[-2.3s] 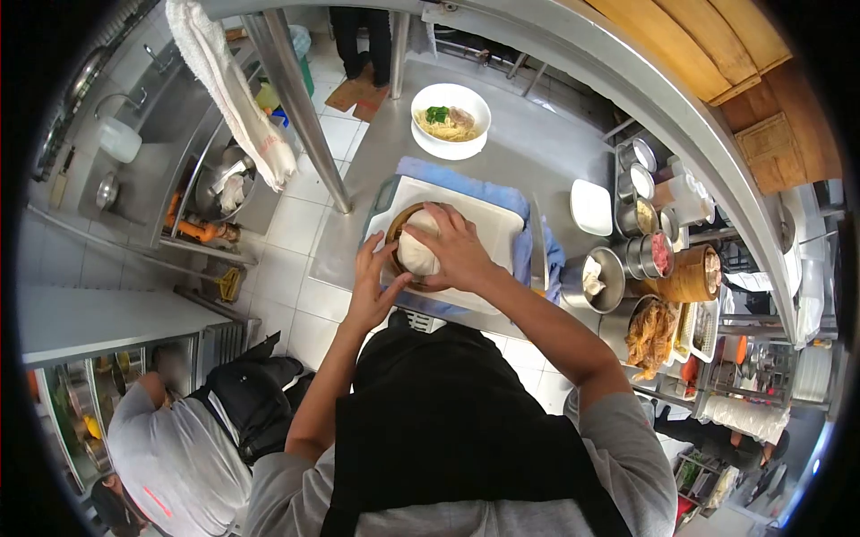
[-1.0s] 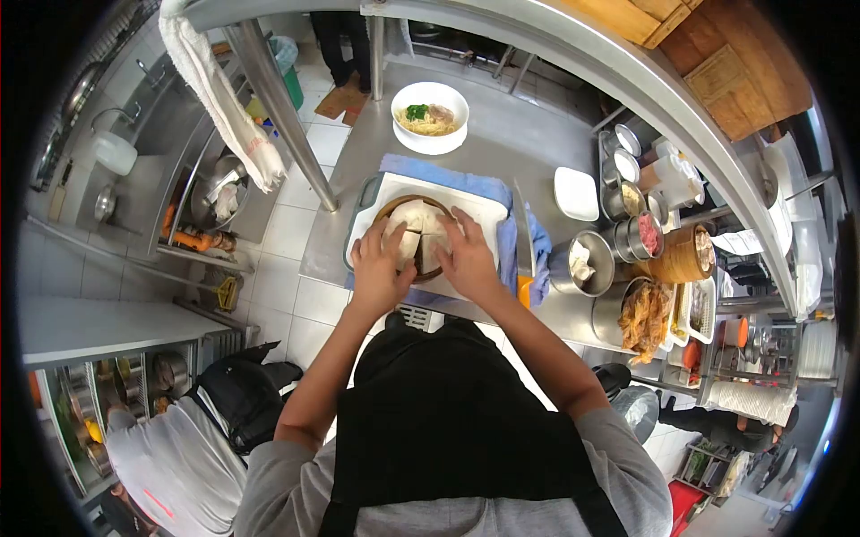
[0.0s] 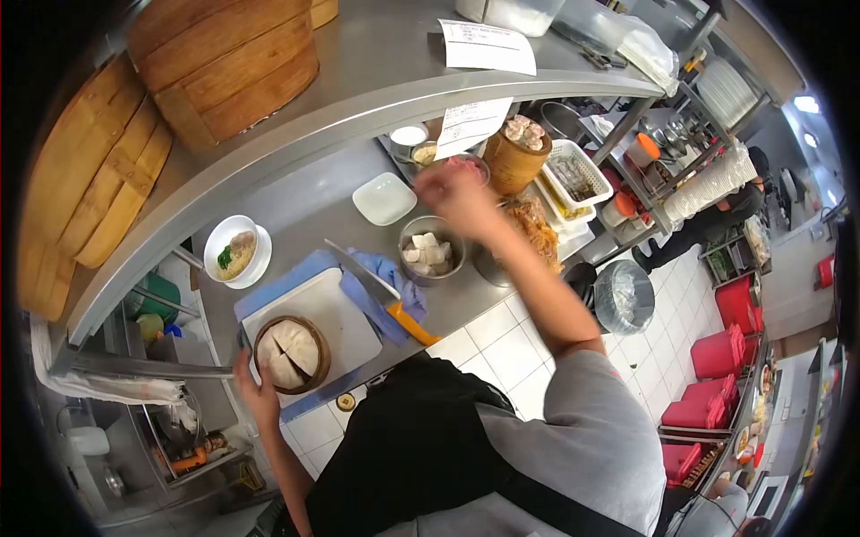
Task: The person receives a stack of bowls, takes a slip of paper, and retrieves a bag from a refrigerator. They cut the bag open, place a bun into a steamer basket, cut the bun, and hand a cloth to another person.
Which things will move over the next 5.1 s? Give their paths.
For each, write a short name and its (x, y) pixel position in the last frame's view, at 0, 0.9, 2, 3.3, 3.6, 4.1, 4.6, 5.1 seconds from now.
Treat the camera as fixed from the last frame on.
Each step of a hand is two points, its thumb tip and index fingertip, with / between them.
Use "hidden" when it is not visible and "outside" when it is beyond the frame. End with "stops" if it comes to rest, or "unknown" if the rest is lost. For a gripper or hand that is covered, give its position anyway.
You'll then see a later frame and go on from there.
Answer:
white steamed bun: (288, 353) (291, 355) (299, 258) (325, 167) stops
bamboo steamer basket for the bun: (292, 356) (297, 356) (309, 268) (329, 176) stops
small bamboo steamer with dumplings: (521, 142) (483, 133) hidden (268, 219) stops
knife with orange handle: (383, 294) (383, 294) (383, 294) (377, 291) (356, 309) (310, 320) (331, 329) (331, 329)
left hand: (266, 363)/(249, 346) (263, 377)/(259, 369) (267, 267)/(273, 275) (305, 425)/(307, 419) (294, 469)/(297, 462) (367, 464)/(367, 465) (383, 501)/(391, 505) (399, 478)/(401, 483)
right hand: (429, 197)/(427, 187) (498, 139)/(500, 123) (412, 322)/(408, 304) (407, 331)/(407, 305) (393, 339)/(389, 315) (356, 329)/(341, 311) (264, 348)/(251, 339) (111, 421)/(88, 375)

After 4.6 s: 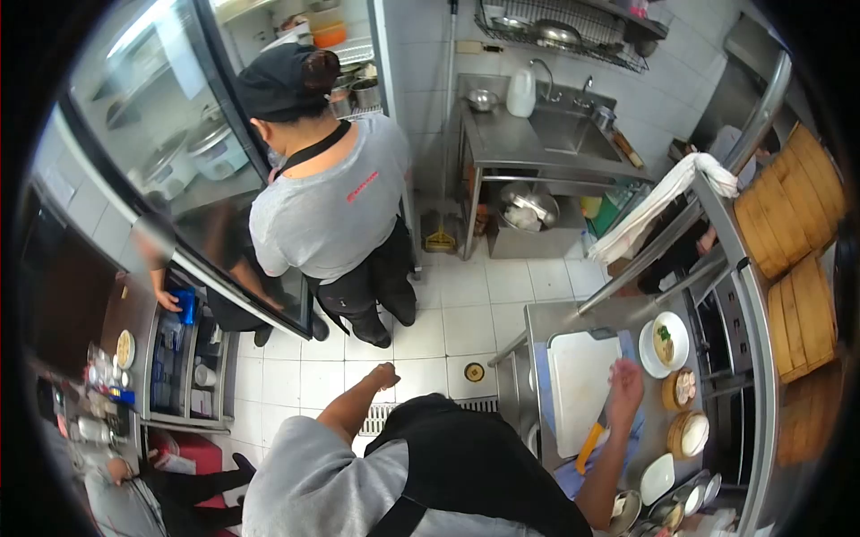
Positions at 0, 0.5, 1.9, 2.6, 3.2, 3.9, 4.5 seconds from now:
knotted white towel: (652, 208) (646, 207) (660, 241) (651, 227) (640, 224) (667, 149) (685, 229)
left hand: (399, 376)/(389, 379) (415, 405)/(406, 401) (400, 398)/(391, 393) (460, 382)/(460, 384) (641, 254)/(629, 263) (649, 159)/(642, 130) (665, 270)/(661, 277)
right hand: (617, 370)/(626, 360) (631, 199)/(661, 191) (642, 261)/(627, 266) (637, 260)/(619, 264) (577, 358)/(582, 356) (537, 399)/(544, 394) (486, 424)/(489, 422)

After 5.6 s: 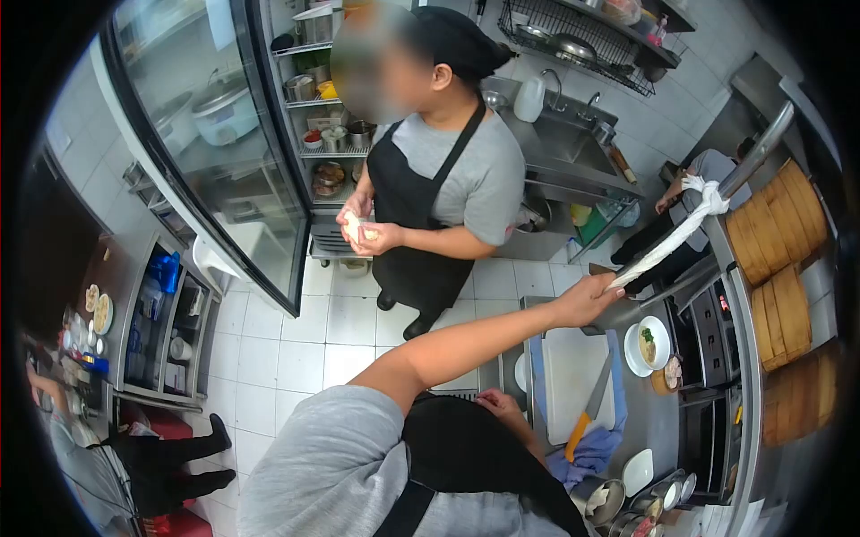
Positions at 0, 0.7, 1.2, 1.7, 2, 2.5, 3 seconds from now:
left hand: (621, 288)/(613, 291) (608, 286)/(597, 289) (607, 286)/(598, 289) (609, 290)/(600, 292) (610, 295)/(600, 295) (609, 301)/(601, 297) (599, 305)/(590, 308)
right hand: (481, 397)/(481, 393) (540, 358)/(557, 346) stops

